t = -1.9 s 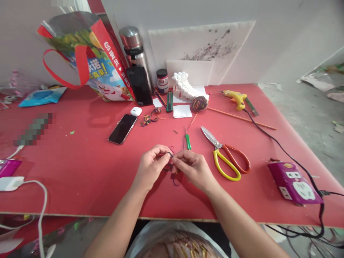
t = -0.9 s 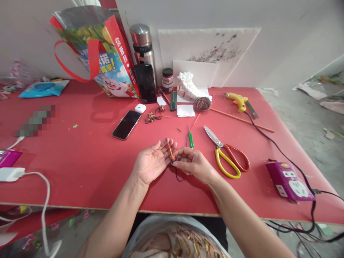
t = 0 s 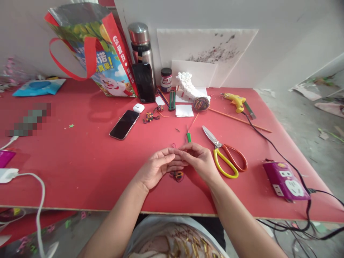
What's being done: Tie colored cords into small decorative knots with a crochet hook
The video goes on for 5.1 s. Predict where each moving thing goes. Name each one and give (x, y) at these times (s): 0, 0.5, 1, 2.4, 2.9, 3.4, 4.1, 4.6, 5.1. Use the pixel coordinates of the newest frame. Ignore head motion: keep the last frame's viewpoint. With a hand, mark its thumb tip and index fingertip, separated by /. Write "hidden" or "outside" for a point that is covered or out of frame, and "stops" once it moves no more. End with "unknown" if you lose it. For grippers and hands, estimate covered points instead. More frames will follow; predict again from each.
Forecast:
multicolored knotted cord: (178, 174) (182, 176) (178, 174) (169, 163) (164, 159) (161, 154) (171, 133) (170, 123) (173, 133)
left hand: (177, 155)/(181, 153) (178, 170)/(184, 168) (176, 172)/(183, 168) (171, 162)/(167, 162) (165, 161)/(163, 155) (163, 158)/(159, 148) (166, 159)/(166, 152) (154, 133)/(158, 127) (170, 130)/(172, 121)
right hand: (177, 152)/(179, 152) (193, 181)/(181, 183) (183, 177)/(181, 182) (170, 161)/(171, 164) (188, 154)/(173, 147) (192, 140)/(179, 128) (206, 128)/(180, 110) (233, 119)/(215, 85) (220, 119)/(180, 104)

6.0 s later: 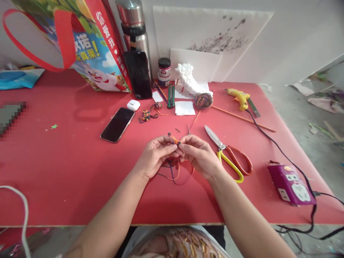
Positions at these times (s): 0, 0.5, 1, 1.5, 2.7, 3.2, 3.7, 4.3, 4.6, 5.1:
multicolored knotted cord: (176, 143) (176, 147) (173, 145) (175, 146) (175, 143) (169, 142) (169, 145) (172, 144) stops
left hand: (180, 145)/(176, 144) (179, 143)/(175, 149) (173, 136)/(172, 145) (176, 141)/(173, 148) (173, 136)/(176, 136) (175, 143)/(175, 134) (174, 148)/(176, 139) (176, 145)/(178, 141) stops
right hand: (179, 144)/(182, 144) (178, 144)/(177, 151) (177, 146)/(178, 147) (179, 145)/(178, 147) (181, 147)/(175, 146) (180, 146)/(175, 147) (176, 151)/(175, 154) (181, 147)/(179, 149) (180, 149)/(178, 153) (181, 145)/(180, 149)

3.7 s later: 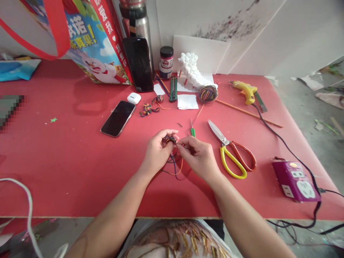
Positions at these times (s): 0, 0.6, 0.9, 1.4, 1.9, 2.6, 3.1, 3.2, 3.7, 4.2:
left hand: (176, 143)/(178, 134) (178, 140)/(180, 136) (177, 142)/(179, 136) (179, 139)/(179, 136) (178, 141)/(179, 136) (178, 141)/(178, 135) (174, 142)/(179, 135) (175, 142)/(179, 134) (180, 141)/(177, 140) (176, 143)/(176, 143)
right hand: (178, 146)/(177, 149) (183, 142)/(181, 144) (182, 144)/(180, 148) (184, 140)/(182, 144) (183, 142)/(181, 147) (183, 141)/(185, 148) (182, 149)/(177, 154) (183, 149)/(178, 153) (184, 146)/(179, 149) (182, 146)/(185, 155)

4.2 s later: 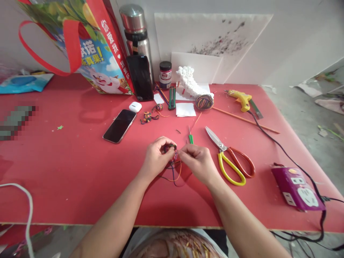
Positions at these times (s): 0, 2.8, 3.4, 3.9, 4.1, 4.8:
multicolored knotted cord: (171, 148) (164, 138) (159, 143) (166, 142) (167, 144) (169, 145)
left hand: (175, 149)/(175, 149) (169, 138)/(166, 137) (171, 141)/(170, 134) (169, 141)/(169, 141) (169, 144)/(170, 144) (172, 146)/(172, 146)

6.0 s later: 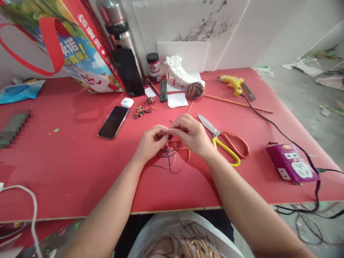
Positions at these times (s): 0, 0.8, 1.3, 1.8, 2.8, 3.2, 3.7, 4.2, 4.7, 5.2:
multicolored knotted cord: (170, 136) (173, 143) (165, 137) (169, 134) (167, 131) (165, 131) (166, 132) stops
left hand: (172, 137)/(170, 136) (176, 140)/(176, 141) (168, 134)/(165, 135) (172, 135)/(166, 136) (170, 132)/(166, 132) (166, 132)/(165, 132) (167, 132)/(164, 131) (169, 134)/(166, 133) (168, 133)/(165, 132) (167, 132)/(163, 132)

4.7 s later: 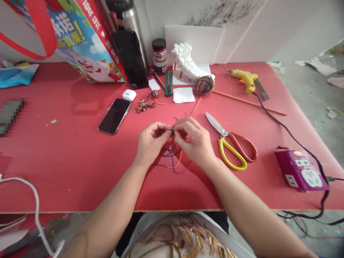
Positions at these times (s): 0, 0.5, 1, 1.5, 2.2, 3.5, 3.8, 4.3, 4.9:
left hand: (174, 132)/(171, 130) (173, 130)/(168, 130) (173, 134)/(170, 134) (171, 137)/(170, 139) (172, 136)/(170, 137) (173, 135)/(169, 134) (174, 138)/(171, 137) (168, 131)/(166, 132) (171, 130)/(170, 130)
right hand: (178, 131)/(175, 136) (176, 133)/(173, 137) (170, 136)/(174, 135) (170, 140)/(177, 138) (177, 130)/(177, 131) (179, 138)/(163, 118) (177, 137)/(167, 126) (170, 133)/(174, 131) (170, 130)/(174, 129)

